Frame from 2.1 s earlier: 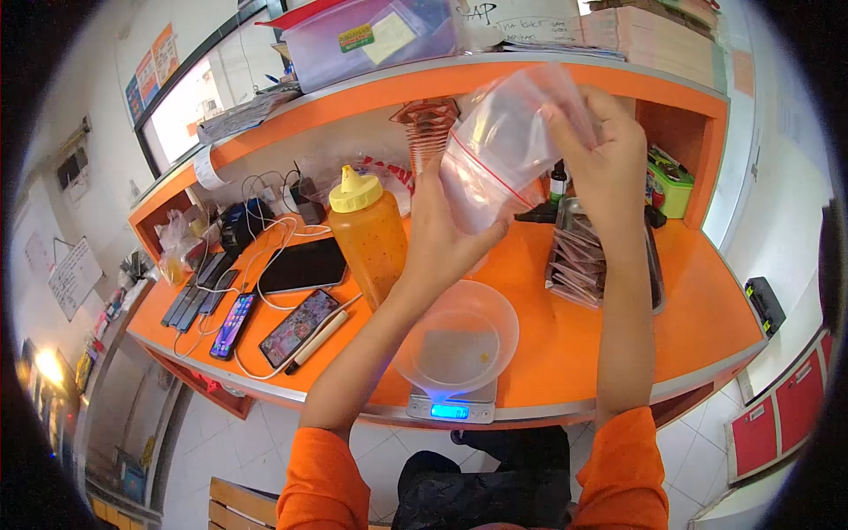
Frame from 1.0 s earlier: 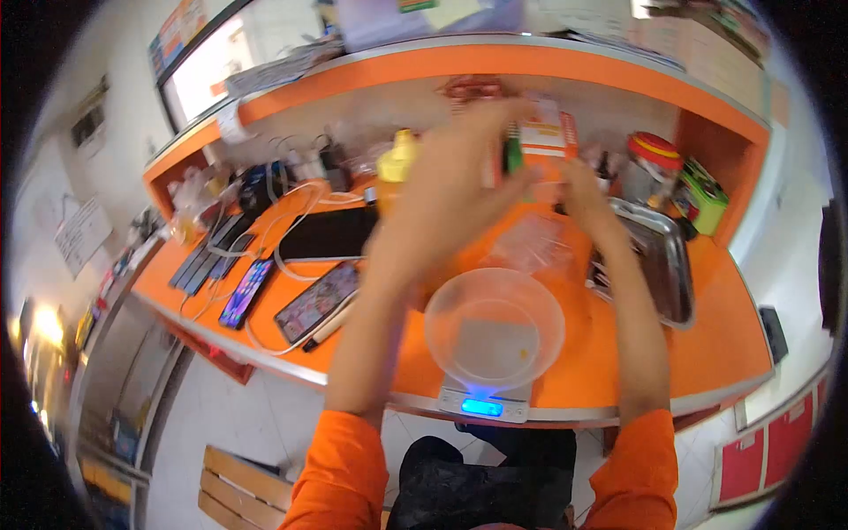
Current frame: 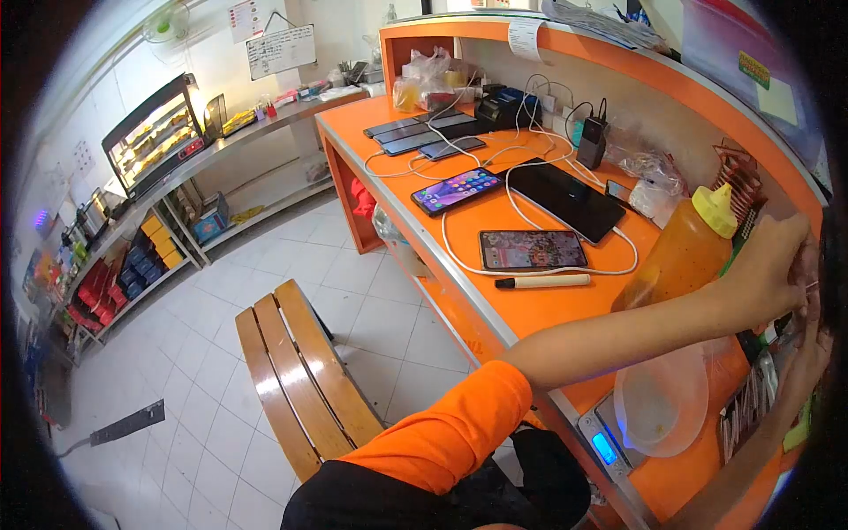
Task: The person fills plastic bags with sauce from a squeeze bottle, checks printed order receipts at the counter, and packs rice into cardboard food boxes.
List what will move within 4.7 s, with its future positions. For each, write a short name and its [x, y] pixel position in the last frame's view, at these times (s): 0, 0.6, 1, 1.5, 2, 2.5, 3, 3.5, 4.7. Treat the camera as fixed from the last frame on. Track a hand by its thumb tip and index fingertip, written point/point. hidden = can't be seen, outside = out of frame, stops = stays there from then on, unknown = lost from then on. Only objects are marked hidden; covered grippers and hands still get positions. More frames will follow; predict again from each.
sauce squeeze bottle with yellow cap: [682, 252] [682, 252] [682, 252] [682, 252] [698, 260] [681, 247] [680, 245] [675, 248] [666, 233]
small clear zip bag: [808, 285] [803, 288] [807, 296] [775, 331] [715, 368] [710, 376] [697, 387] [695, 390] [654, 403]
left hand: [802, 295]/[796, 266] [788, 286]/[776, 273] [797, 293]/[797, 289] [762, 309]/[785, 268] [693, 313]/[697, 238] [676, 262]/[706, 257] [676, 265]/[709, 266] [668, 266]/[708, 264] [685, 241]/[668, 200]
right hand: [809, 309]/[816, 292] [794, 294]/[807, 276] unknown

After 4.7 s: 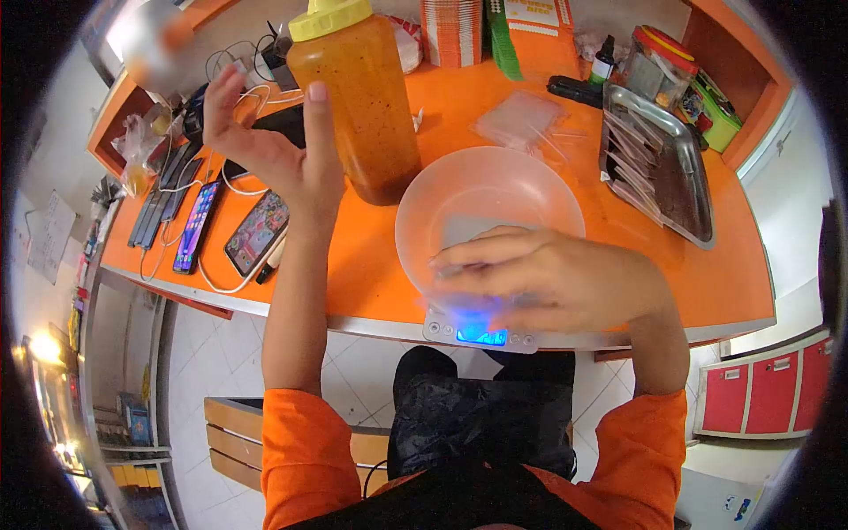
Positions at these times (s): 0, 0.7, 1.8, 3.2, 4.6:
small clear zip bag: [464, 272] [502, 181] [648, 80] hidden hidden
left hand: [312, 82]/[239, 77] [456, 138]/[412, 88] [416, 108]/[397, 71] [414, 131]/[406, 83] unknown
right hand: [494, 329]/[448, 294] [531, 142]/[531, 100] [669, 51]/[661, 42] [378, 141]/[390, 85] unknown

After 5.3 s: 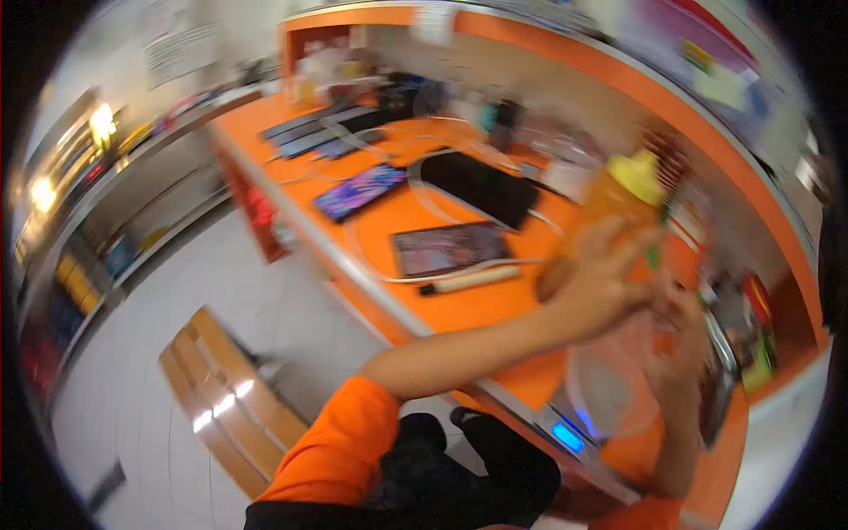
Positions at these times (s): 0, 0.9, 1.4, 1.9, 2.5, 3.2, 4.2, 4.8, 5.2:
sauce squeeze bottle with yellow cap: [607, 219] [610, 228] [609, 235] [611, 228] [612, 235] [610, 240] [620, 225] stops
small clear zip bag: [659, 302] [674, 345] [663, 354] [651, 369] [646, 374] [625, 395] [651, 353] [656, 367] [736, 326]
left hand: [644, 304]/[652, 288] [626, 275]/[608, 199] [610, 247]/[641, 239] [618, 255]/[642, 246] [610, 257]/[641, 249] [627, 280]/[613, 214] [647, 321]/[654, 294] [647, 335]/[655, 301] [647, 316]/[655, 299]
right hand: [648, 328]/[665, 287] [671, 359]/[700, 298] [657, 361]/[687, 301] [653, 357]/[677, 303] [654, 359]/[676, 305] [616, 435]/[653, 329] [673, 339]/[673, 332] [679, 345]/[677, 337] [743, 323]/[742, 323]

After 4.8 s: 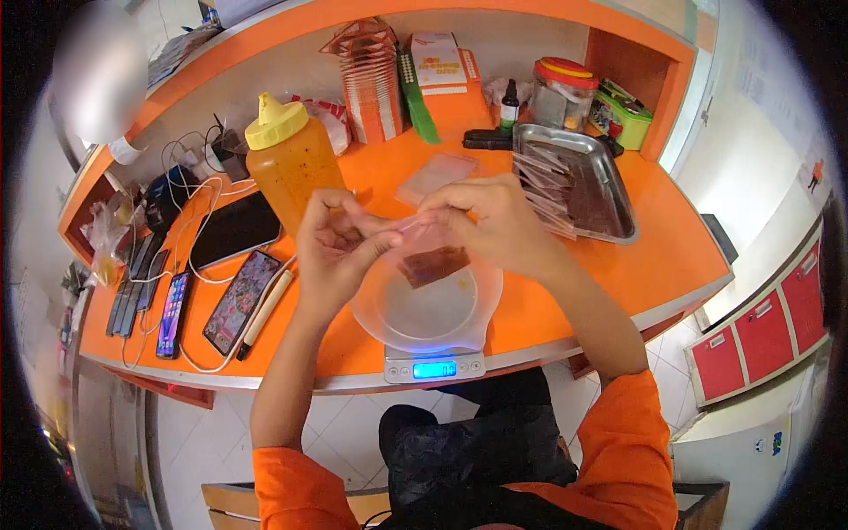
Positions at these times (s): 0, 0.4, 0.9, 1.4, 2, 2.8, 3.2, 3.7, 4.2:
small clear zip bag: [429, 252] [553, 115] hidden hidden hidden hidden hidden hidden hidden
small clear zip bag: hidden hidden hidden [393, 212] [364, 191] [387, 192] [395, 232] [412, 219] [422, 229]
left hand: [391, 234]/[362, 203] [377, 218]/[371, 196] [377, 224]/[379, 216] [372, 218]/[353, 177] [374, 220]/[329, 206] [364, 225]/[358, 220] [386, 237]/[365, 215] [339, 209]/[283, 163] [293, 200]/[299, 173]
right hand: [434, 211]/[427, 204] [556, 106]/[557, 107] [488, 189]/[495, 181] [408, 197]/[396, 193] [387, 221]/[384, 206] [408, 223]/[408, 185] [413, 239]/[378, 181] [416, 252]/[388, 190] [408, 255]/[396, 211]

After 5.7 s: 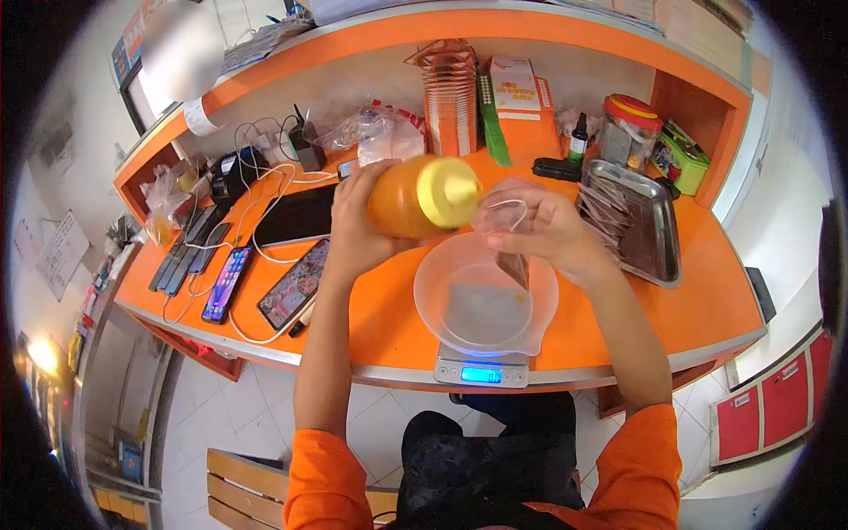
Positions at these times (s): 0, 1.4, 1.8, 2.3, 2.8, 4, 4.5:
sauce squeeze bottle with yellow cap: [417, 197] [397, 182] stops
small clear zip bag: [509, 242] [473, 266] [484, 241] [473, 241] [462, 249] hidden hidden
left hand: [421, 235]/[396, 167] [402, 210]/[370, 175] [445, 222]/[430, 190] [446, 231]/[411, 199] [458, 242]/[430, 209] [356, 193]/[348, 190] [359, 197]/[351, 191]
right hand: [491, 247]/[480, 208] [476, 244]/[463, 191] [496, 219]/[487, 207] [486, 224]/[476, 218] [475, 240]/[471, 233] [488, 212]/[488, 198] [514, 200]/[525, 194]

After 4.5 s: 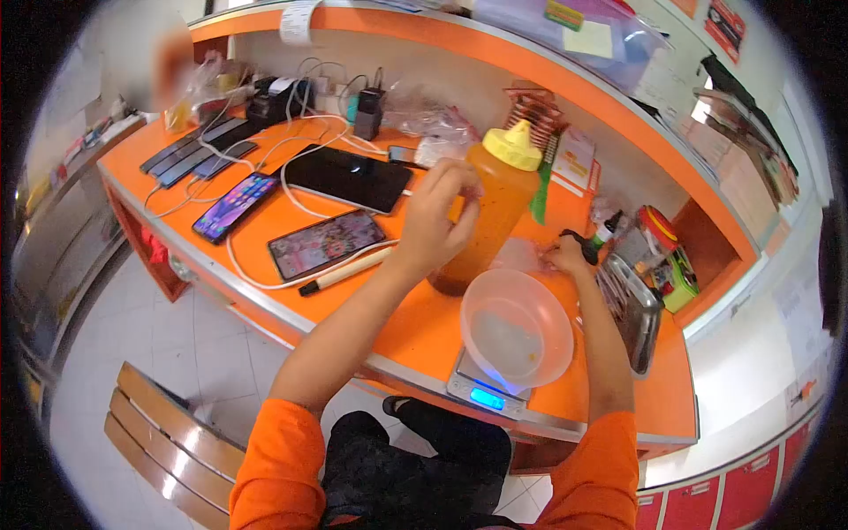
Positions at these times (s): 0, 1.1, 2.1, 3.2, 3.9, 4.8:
left hand: [471, 199]/[473, 191] [465, 195]/[465, 187] [463, 194]/[461, 185] [519, 258]/[522, 231] [535, 267]/[531, 251] [521, 268]/[518, 257]
right hand: [538, 255]/[549, 255] [538, 257]/[533, 251] [545, 255]/[542, 247] [567, 240]/[572, 209] [550, 261]/[555, 246] [558, 272]/[574, 252]

